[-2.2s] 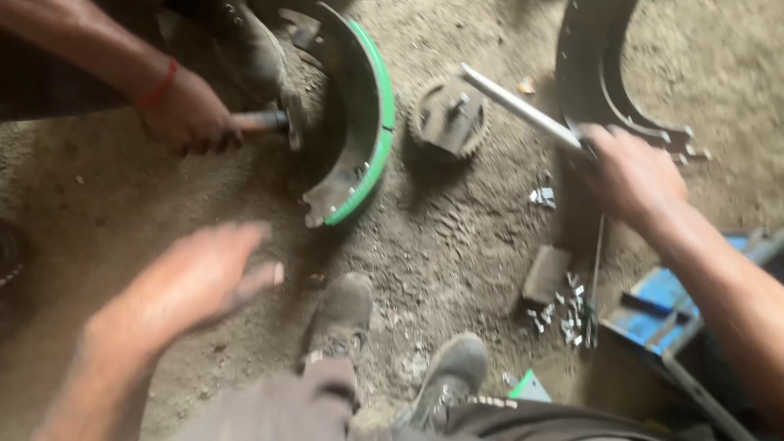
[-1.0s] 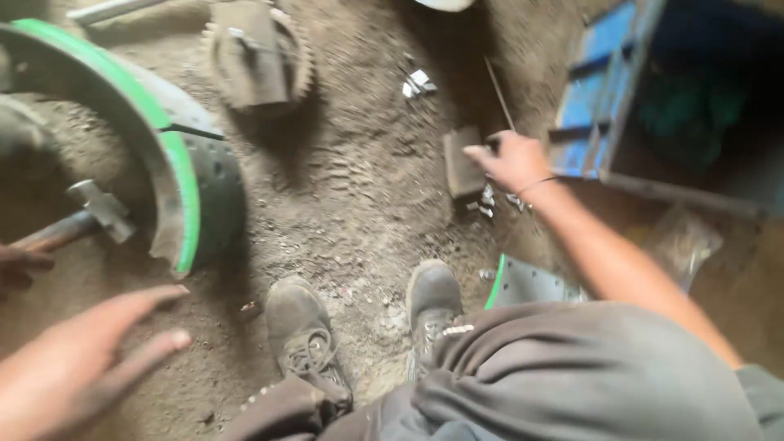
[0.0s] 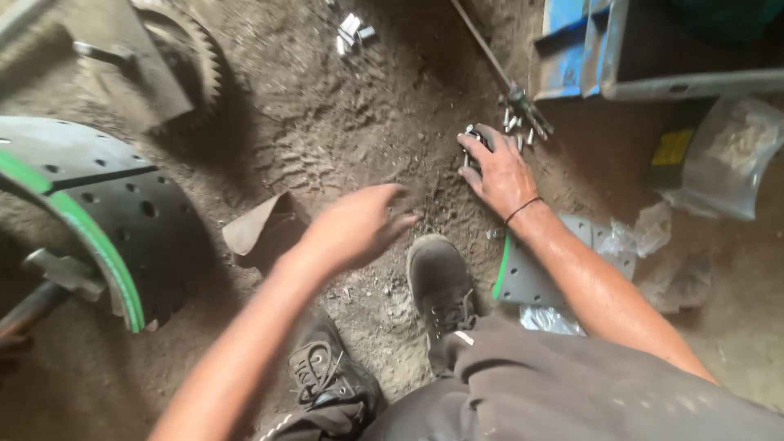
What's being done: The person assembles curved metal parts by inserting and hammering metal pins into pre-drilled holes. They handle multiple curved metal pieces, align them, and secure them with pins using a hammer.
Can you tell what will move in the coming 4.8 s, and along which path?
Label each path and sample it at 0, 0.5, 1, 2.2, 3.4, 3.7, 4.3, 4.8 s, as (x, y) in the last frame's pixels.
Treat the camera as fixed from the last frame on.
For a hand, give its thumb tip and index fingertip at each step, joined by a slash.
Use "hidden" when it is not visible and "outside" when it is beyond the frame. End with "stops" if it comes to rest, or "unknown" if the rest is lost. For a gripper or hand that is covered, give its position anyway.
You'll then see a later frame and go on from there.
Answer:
large handful of silver rivets: (484, 141) (454, 180) (427, 189) (446, 168) (425, 157) (425, 179) (456, 193) (449, 185)
left hand: (412, 222)/(402, 192) (448, 169)/(464, 177) (430, 168)/(448, 172) (436, 142)/(462, 151) (428, 123)/(446, 130) (430, 155)/(447, 156) (454, 164)/(471, 177) (449, 154)/(465, 171)
right hand: (461, 173)/(462, 138) (467, 190)/(470, 168) (541, 135)/(548, 125) (499, 136)/(505, 128) (520, 92)/(513, 71) (504, 116)/(502, 104) (545, 123)/(551, 111) (558, 165)/(563, 157)

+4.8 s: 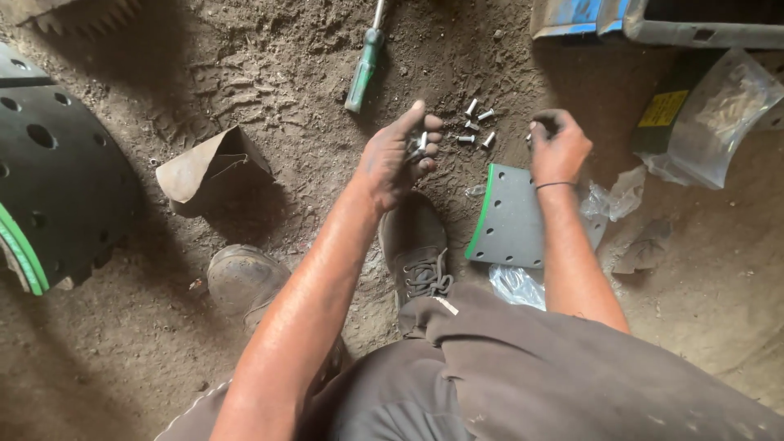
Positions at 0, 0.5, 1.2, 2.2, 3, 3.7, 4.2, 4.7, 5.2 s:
curved brake shoe with green-edged lining: (54, 157) (54, 157) (54, 157) (54, 157) (54, 157) (54, 157) (54, 157) (29, 36) (243, 251)
large handful of silver rivets: (418, 147) (419, 155) (414, 161) (323, 171) (79, 412) (261, 112) outside stops
left hand: (415, 108)/(433, 128) (414, 117)/(432, 135) (408, 123)/(432, 139) (279, 125)/(301, 153) outside/(26, 418) (135, 147)/(176, 127) (136, 256)/(17, 223) (65, 274)/(2, 248) (221, 424)/(145, 374)
right hand: (530, 120)/(536, 111) (472, 123)/(468, 102) (491, 130)/(494, 116) outside outside (190, 128)/(164, 153) (188, 57)/(200, 37) outside (166, 304)/(186, 281)

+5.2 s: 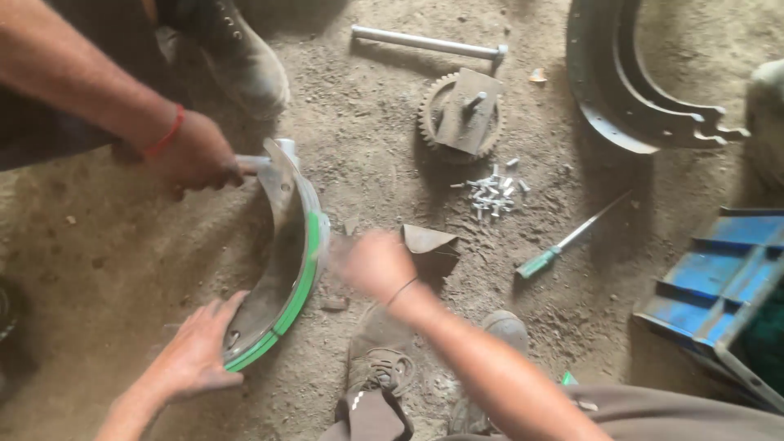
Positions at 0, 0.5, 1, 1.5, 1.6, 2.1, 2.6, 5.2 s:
curved brake shoe with green-edged lining: (288, 269) (302, 251) (295, 256) (294, 276) (305, 273) (342, 274) (344, 267) (278, 237)
gear with metal plate and upright pin: (462, 114) (477, 79) (356, 94) (367, 116) stops
left hand: (243, 374)/(245, 285) (313, 281)/(260, 215) (308, 280)/(263, 209) (192, 301)/(174, 290) (200, 318)/(183, 293) (274, 372)/(204, 350) (327, 399)/(288, 365) (228, 229)/(212, 212)
right hand: (336, 255)/(348, 253) (454, 93)/(514, 65) (352, 96)/(385, 61) (320, 232)/(353, 188) (328, 235)/(355, 192) (392, 212)/(385, 214) (393, 233)/(388, 238) unknown

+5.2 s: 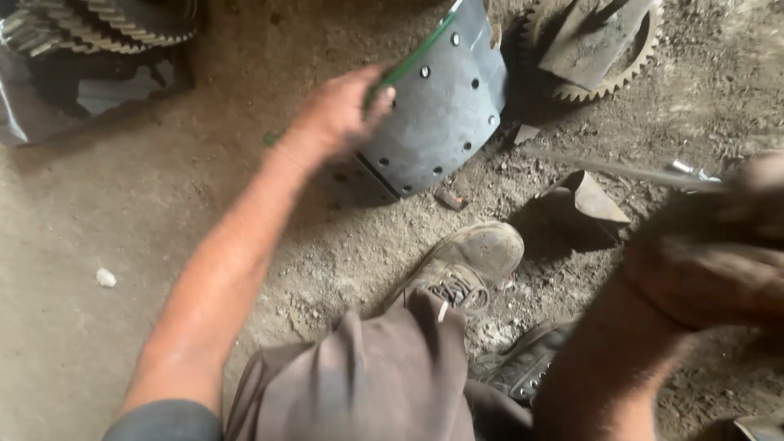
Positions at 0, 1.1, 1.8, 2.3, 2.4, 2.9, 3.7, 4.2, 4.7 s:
curved brake shoe with green-edged lining: (423, 129) (431, 118) (428, 119) (482, 193) (491, 197) (515, 201) (466, 204) (470, 202) (471, 195)
green-handled screwdriver: hidden (526, 75) (747, 135) outside stops
single silver rivet: hidden hidden hidden (447, 139) (432, 132) (418, 130) stops
left hand: (402, 90)/(388, 61) (425, 70)/(422, 37) (419, 56)/(419, 56) (479, 132)/(468, 132) (462, 125)/(460, 128) (458, 121)/(444, 119) (470, 149)/(452, 170) (473, 148)/(448, 174) (465, 145)/(447, 149)

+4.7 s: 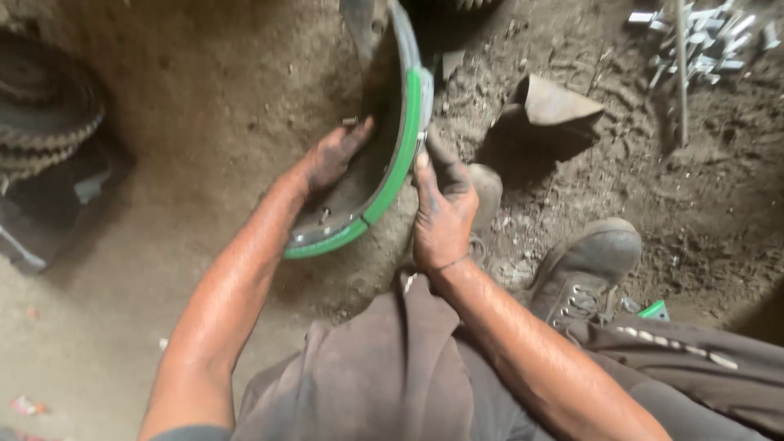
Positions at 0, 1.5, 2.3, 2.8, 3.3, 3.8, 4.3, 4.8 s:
curved brake shoe with green-edged lining: (380, 184) (297, 125) (220, 120) (222, 102) (222, 101) (223, 105) stops
green-handled screwdriver: (681, 55) outside (73, 61) (279, 29) outside outside outside outside
left hand: (366, 133)/(367, 138) (213, 121)/(215, 133) (85, 72)/(106, 76) (76, 70)/(117, 80) (65, 82)/(136, 100) (68, 87)/(134, 104) (75, 85)/(140, 106) (76, 90)/(143, 103)
right hand: (418, 167)/(426, 139) outside (235, 80)/(153, 45) (372, 78)/(369, 45) (465, 22)/outside (481, 7)/outside (471, 14)/outside (484, 7)/outside

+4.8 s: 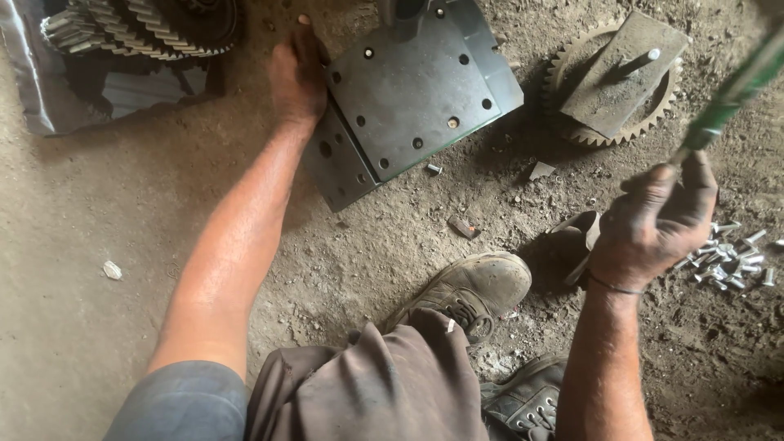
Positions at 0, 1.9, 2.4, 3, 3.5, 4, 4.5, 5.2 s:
green-handled screwdriver: (698, 135) outside outside outside outside outside outside outside
left hand: (301, 20)/(323, 58) (366, 61)/(368, 58) (365, 64)/(368, 60) (362, 46)/(367, 46) (362, 44)/(367, 48) (364, 46)/(367, 50) (364, 48)/(370, 53) (356, 43)/(362, 52)
right hand: (668, 175)/(689, 154) outside unknown

